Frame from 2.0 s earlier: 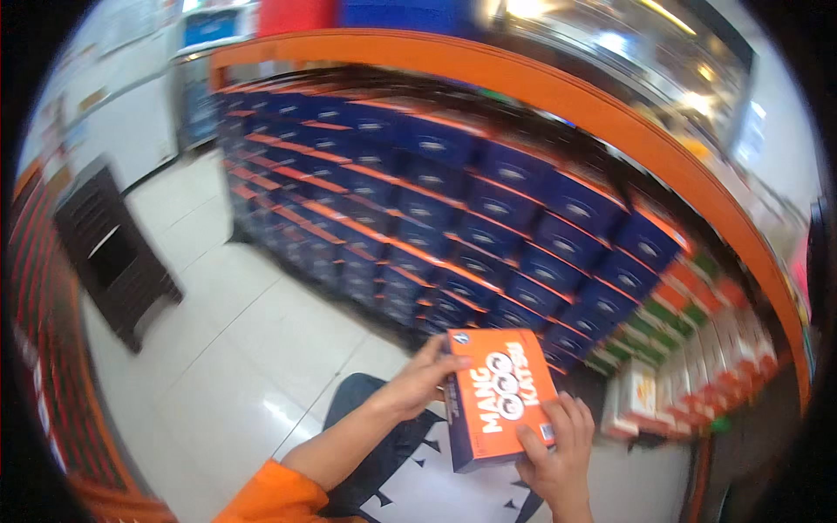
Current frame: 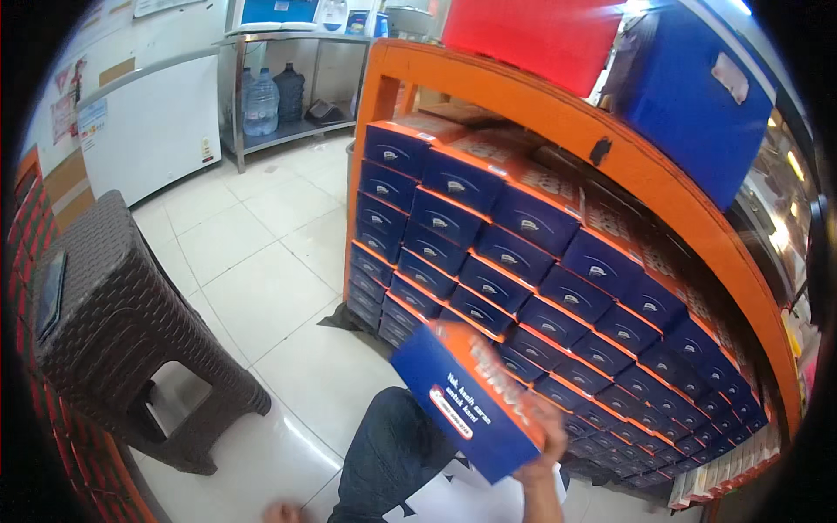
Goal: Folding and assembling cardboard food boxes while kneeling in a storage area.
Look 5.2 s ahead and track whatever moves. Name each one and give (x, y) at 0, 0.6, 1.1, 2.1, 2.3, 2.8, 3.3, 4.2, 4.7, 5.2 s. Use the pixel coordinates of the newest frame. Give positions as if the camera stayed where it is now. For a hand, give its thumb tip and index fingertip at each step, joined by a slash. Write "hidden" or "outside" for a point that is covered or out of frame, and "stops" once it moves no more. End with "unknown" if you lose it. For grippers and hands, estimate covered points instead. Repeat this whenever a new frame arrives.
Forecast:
orange and navy food box: (471, 399) (409, 145) (404, 119) (407, 112) stops
orange and navy food box, white inside: (477, 499) (477, 499) (477, 499) (477, 499) (477, 499) (482, 504) (511, 503) (482, 500) (492, 500) (486, 497)
left hand: (300, 484)/(293, 480) (413, 177)/(398, 133) (393, 166)/(386, 137) (417, 278)/(414, 253) (509, 502)/(511, 481) outside outside (470, 499)/(456, 505) outside/(469, 509) (426, 510)/(430, 501)
right hand: (484, 442)/(515, 412) (435, 207)/(426, 129) (420, 146)/(433, 99) (568, 322)/(579, 304) (574, 509)/(570, 509) outside outside outside/(494, 500) (494, 514)/(513, 492) (459, 517)/(465, 497)

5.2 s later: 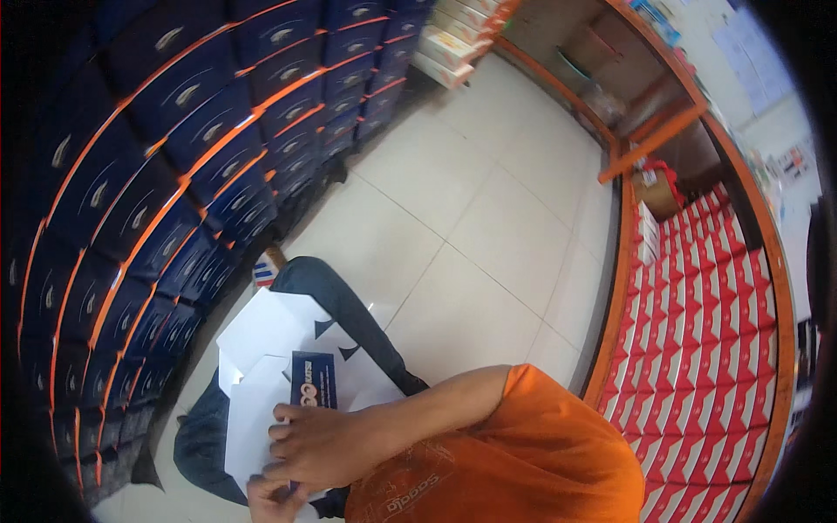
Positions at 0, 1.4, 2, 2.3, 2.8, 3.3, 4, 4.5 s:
orange and navy food box, white inside: (288, 412) (275, 431) (263, 461) (246, 469) (246, 472) outside hidden hidden
left hand: (307, 488)/(294, 480) (303, 422)/(274, 403) (267, 491)/(230, 428) (276, 507)/(196, 434) (284, 514)/(208, 432) unknown
right hand: (308, 489)/(277, 480) (314, 426)/(251, 409) (265, 447)/(246, 412) (271, 490)/(229, 432) (245, 480)/(237, 463) outside unknown

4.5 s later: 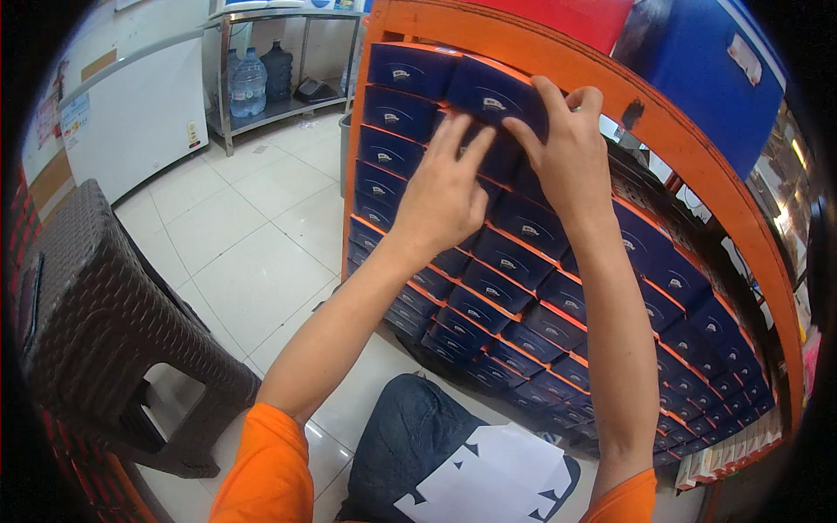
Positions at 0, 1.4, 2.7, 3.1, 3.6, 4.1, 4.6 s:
orange and navy food box, white inside: (490, 480) (487, 492) (512, 491) (504, 480) (464, 498) (504, 482) (485, 485)
left hand: (473, 179)/(487, 130) outside/(501, 518) (514, 497)/(507, 499) (496, 474)/(487, 480) (484, 484)/(472, 485) (512, 508)/(515, 495) (500, 505)/(500, 504)
right hand: (516, 121)/(542, 77) outside/(532, 522) (552, 507)/(557, 495) (551, 485)/(563, 467) (491, 515)/(507, 481) (556, 490)/(569, 470) (521, 505)/(524, 491)

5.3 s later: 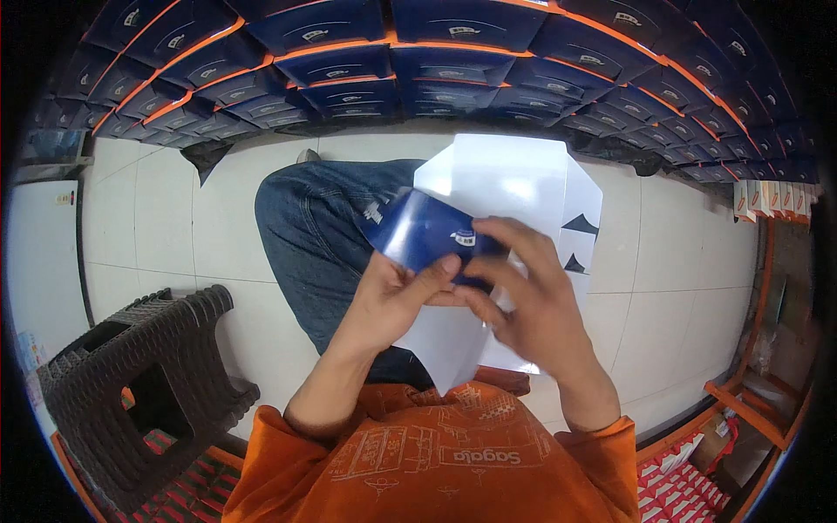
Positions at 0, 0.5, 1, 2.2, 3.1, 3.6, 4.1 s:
orange and navy food box, white inside: (438, 268) (449, 226) (447, 244) (362, 342) hidden hidden hidden
left hand: (448, 252)/(450, 228) (453, 229)/(452, 200) (398, 280)/(398, 256) (338, 371)/(416, 217) unknown
right hand: (474, 297)/(482, 263) (488, 261)/(490, 205) (479, 267)/(494, 205) (427, 352)/(410, 267) unknown

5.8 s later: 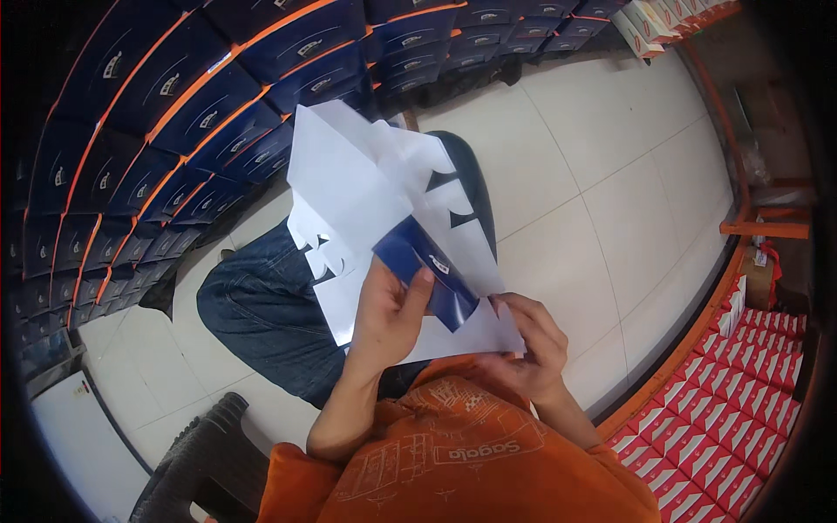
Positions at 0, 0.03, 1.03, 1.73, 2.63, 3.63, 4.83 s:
orange and navy food box, white inside: (392, 235) (392, 234) (382, 326) (378, 310) (380, 281) (374, 314) (375, 283)
left hand: (434, 273)/(427, 241) (432, 270)/(426, 241) (311, 354)/(319, 363) (322, 408)/(307, 365) (370, 364)/(362, 340) (301, 312)/(291, 279) (287, 403)/(205, 311)
right hand: (488, 331)/(498, 305) (492, 329)/(501, 302) (370, 349)/(350, 313) (365, 367)/(306, 261) (384, 371)/(393, 329) (365, 352)/(361, 303) (393, 222)/(384, 215)

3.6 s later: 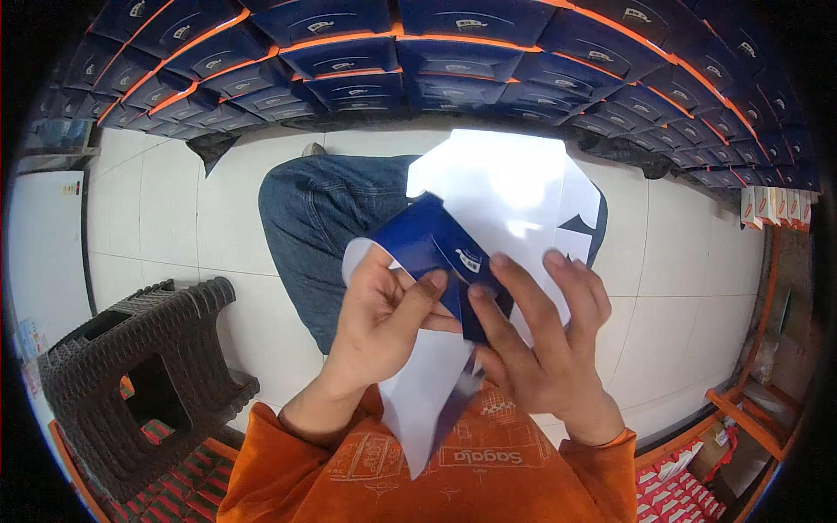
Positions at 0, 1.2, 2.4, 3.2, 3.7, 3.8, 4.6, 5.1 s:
orange and navy food box, white inside: (432, 294) (438, 258) (395, 280) (406, 299) hidden hidden hidden hidden
left hand: (436, 276)/(438, 234) (344, 354)/(309, 204) (272, 319)/(351, 192) (363, 178)/(392, 191) unknown
right hand: (476, 347)/(496, 300) (542, 240)/(526, 224) (468, 302)/(461, 247) (489, 385)/(471, 359) unknown

